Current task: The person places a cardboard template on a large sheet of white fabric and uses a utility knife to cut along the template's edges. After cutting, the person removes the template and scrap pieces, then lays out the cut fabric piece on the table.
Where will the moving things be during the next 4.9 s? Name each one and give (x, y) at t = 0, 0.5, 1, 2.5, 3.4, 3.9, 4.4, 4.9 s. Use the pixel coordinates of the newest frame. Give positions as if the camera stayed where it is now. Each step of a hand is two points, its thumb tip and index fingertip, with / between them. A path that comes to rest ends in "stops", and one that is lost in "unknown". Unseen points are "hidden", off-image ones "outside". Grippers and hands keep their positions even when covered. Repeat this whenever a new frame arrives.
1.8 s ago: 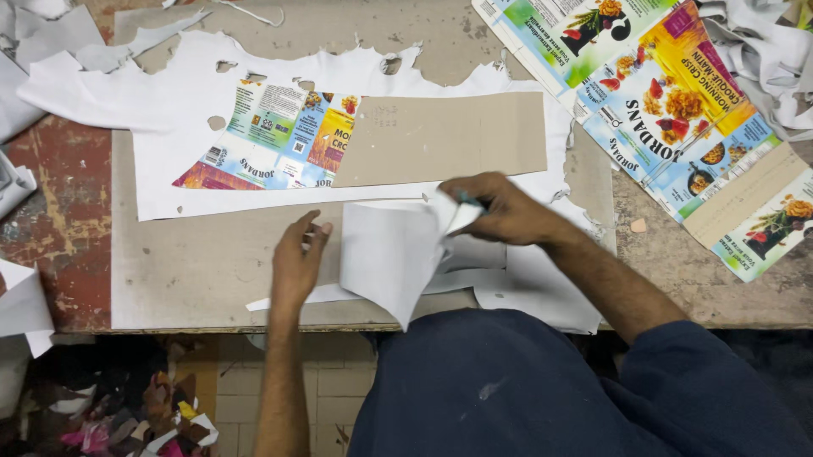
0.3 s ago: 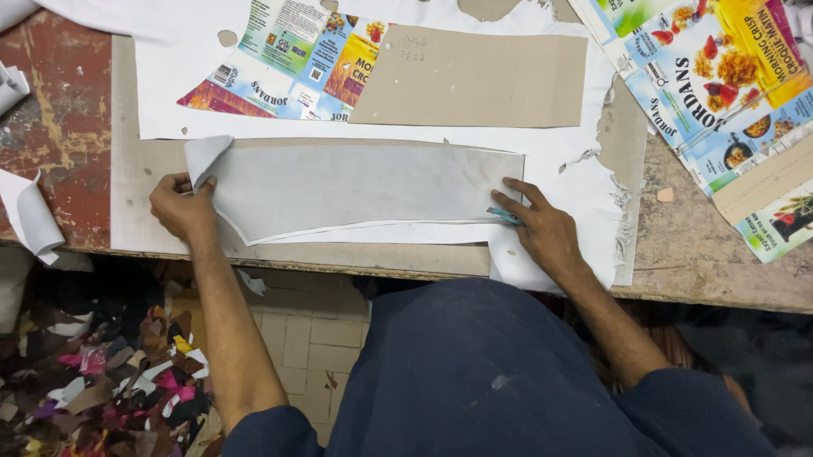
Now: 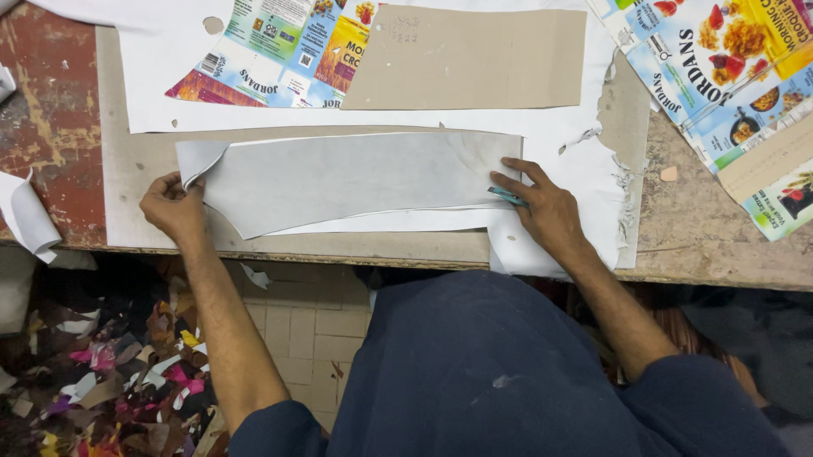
long light grey cut fabric piece: (353, 178) (346, 183) (331, 181) (306, 180) stops
large ragged white fabric sheet: (168, 51) (168, 51) (165, 59) (172, 22) stops
teal utility knife: (506, 196) (536, 199) (520, 235) (445, 202) (531, 188) (493, 196) (544, 189) (492, 156)
left hand: (200, 181)/(185, 178) (198, 188)/(141, 174) (433, 178)/(436, 151) (435, 189)/(431, 154) (431, 178)/(428, 144) (431, 179)/(427, 146) (430, 178)/(425, 144) (247, 167)/(245, 132)
right hand: (513, 205)/(495, 180) (518, 209)/(511, 188) (529, 246)/(501, 214) (460, 215)/(439, 205) (541, 185)/(525, 177) (506, 200)/(489, 190) (566, 197)/(542, 187) (481, 167)/(489, 134)

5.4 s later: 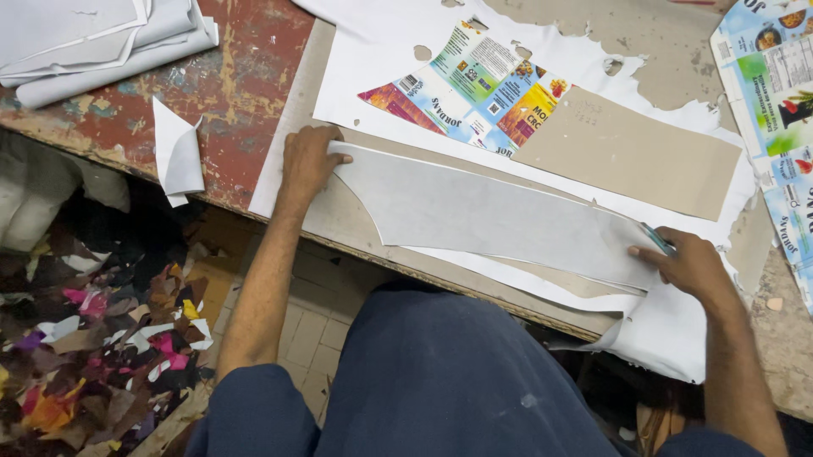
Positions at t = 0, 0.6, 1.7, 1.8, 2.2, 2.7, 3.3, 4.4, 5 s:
long light grey cut fabric piece: (483, 216) (430, 189) (334, 152) (331, 157) (341, 155) outside (220, 2) stops
cardboard template with plain brown half: (544, 122) (544, 122) (544, 122) (544, 122) (544, 122) (544, 122) (544, 127) (548, 138) (548, 120)
teal utility knife: (657, 239) (614, 220) (422, 179) (419, 159) (466, 203) (475, 213) (711, 208) (704, 219) (703, 211)
left hand: (350, 160)/(339, 141) (304, 153)/(303, 145) (291, 121)/(296, 124) (287, 125)/(295, 132) (317, 133)/(311, 129) outside (369, 113)/(368, 86) (526, 185)/(545, 138) (528, 165)/(541, 140)
right hand: (629, 255)/(650, 248) (579, 234)/(597, 222) (405, 179)/(408, 163) (391, 160)/(394, 141) (455, 200)/(464, 182) (471, 210)/(476, 194) (677, 210)/(707, 202) (673, 212)/(709, 198) (673, 207)/(709, 192)

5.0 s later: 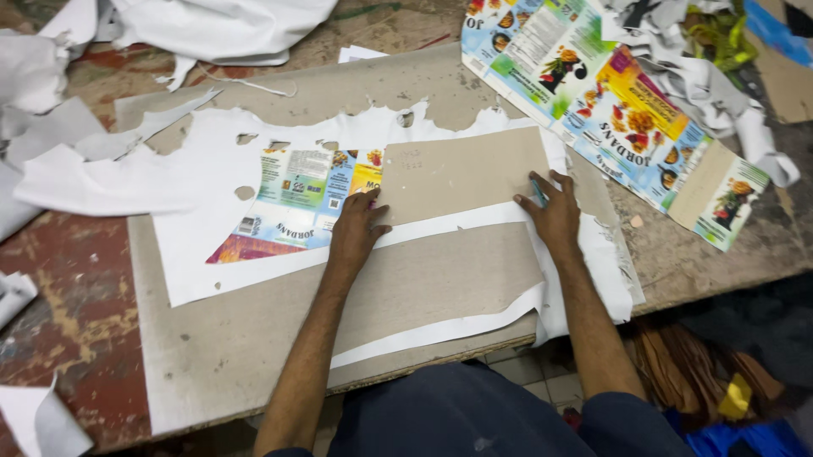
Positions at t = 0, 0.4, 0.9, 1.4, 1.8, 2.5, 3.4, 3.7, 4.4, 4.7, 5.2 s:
cardboard template with plain brown half: (384, 188) (390, 192) (403, 187) (403, 185) (404, 181) (398, 186) (382, 191) stops
teal utility knife: (539, 192) (546, 197) (554, 197) (553, 197) (557, 197) (605, 157) (496, 144) (382, 141) (282, 144) (296, 147) (381, 149)
large colourful cereal-box template: (629, 121) (629, 121) (629, 121) (629, 121) (629, 121) (637, 115) (613, 117) stops
left hand: (388, 234)/(386, 209) (393, 237)/(390, 208) (398, 237)/(393, 206) (400, 234)/(392, 206) (403, 231)/(400, 209) (400, 201)/(403, 188) (379, 181)/(383, 167) (389, 182)/(342, 158) (376, 175)/(312, 160) (380, 181)/(306, 162) (392, 188)/(308, 166)
right hand: (517, 200)/(533, 176) (526, 207)/(537, 182) (534, 209)/(543, 182) (534, 209)/(543, 182) (540, 207)/(548, 182) (600, 168)/(608, 145) (501, 152)/(493, 139) (391, 148)/(385, 139) (285, 150)/(279, 143) (310, 158)/(302, 148) (395, 150)/(383, 148)

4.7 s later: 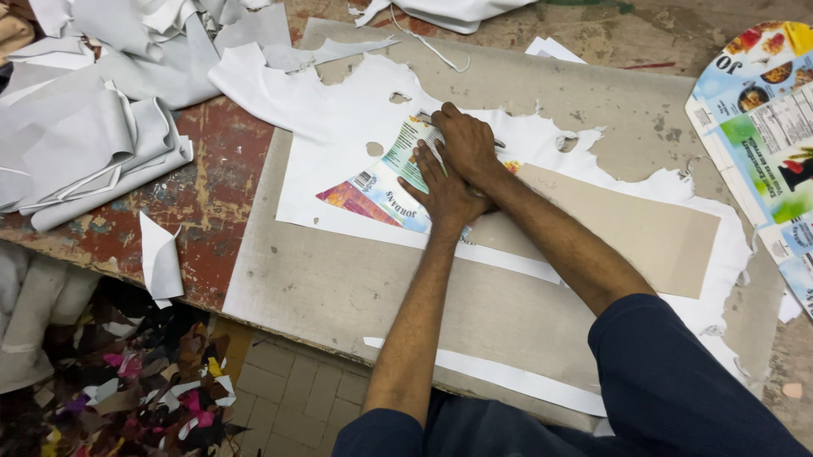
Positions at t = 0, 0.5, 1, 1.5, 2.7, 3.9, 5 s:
cardboard template with plain brown half: (499, 203) (499, 203) (499, 203) (499, 203) (499, 203) (542, 209) (488, 194)
teal utility knife: (434, 122) (520, 158) (592, 187) (789, 237) (570, 214) hidden (505, 224)
left hand: (502, 190)/(437, 140) (512, 203)/(438, 144) (507, 204)/(433, 147) (503, 200)/(431, 145) (497, 191)/(430, 140) (524, 328)/(527, 228) (412, 187)/(388, 155)
right hand: (443, 138)/(439, 125) (536, 165)/(522, 158) (616, 197)/(595, 182) (806, 249)/(778, 227) (562, 240)/(565, 198) (587, 289)/(574, 277) (534, 219)/(492, 195)

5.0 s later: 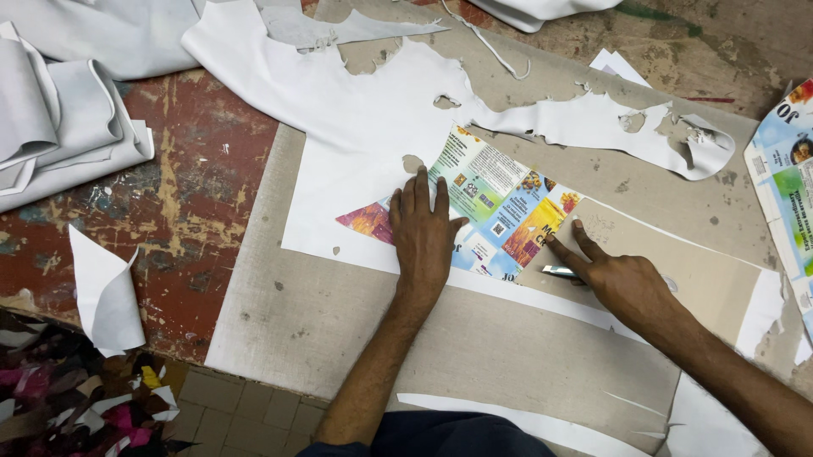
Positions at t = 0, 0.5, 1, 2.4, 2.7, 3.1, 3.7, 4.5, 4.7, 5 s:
teal utility knife: (561, 272) (561, 270) (566, 266) (482, 137) (562, 178) (737, 224) (734, 350) stops
left hand: (461, 221)/(438, 182) (526, 266)/(516, 213) (537, 234)/(528, 173) (536, 227)/(468, 153) (533, 230)/(468, 153) (525, 227)/(479, 157) (566, 243)/(576, 208) stops
right hand: (595, 270)/(548, 237) (593, 273)/(555, 235) (586, 277)/(554, 241) (492, 156)/(483, 136) (586, 198)/(567, 175) (733, 259)/(741, 240) (705, 343)/(738, 332) stops

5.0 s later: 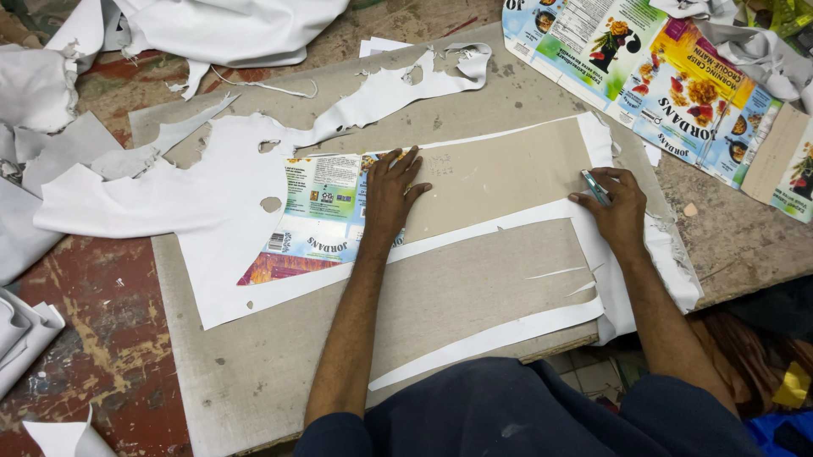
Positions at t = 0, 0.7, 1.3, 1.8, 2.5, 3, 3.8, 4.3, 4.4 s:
teal utility knife: (596, 188) (596, 189) (595, 192) (598, 189) (588, 193) (577, 201) (248, 287) (298, 280) (310, 276)
left hand: (431, 188)/(420, 160) (431, 188)/(421, 160) (428, 190)/(419, 163) (429, 190)/(418, 164) (422, 193)/(413, 170) (414, 194)/(409, 167) (284, 225)/(316, 221) (285, 234)/(335, 220) (284, 236)/(332, 221)
right hand: (572, 198)/(588, 175) (572, 199)/(588, 176) (571, 203)/(588, 181) (571, 206)/(587, 182) (564, 206)/(583, 183) (561, 210)/(578, 188) (262, 291)/(247, 284) (250, 294)/(232, 284) (264, 296)/(249, 286)

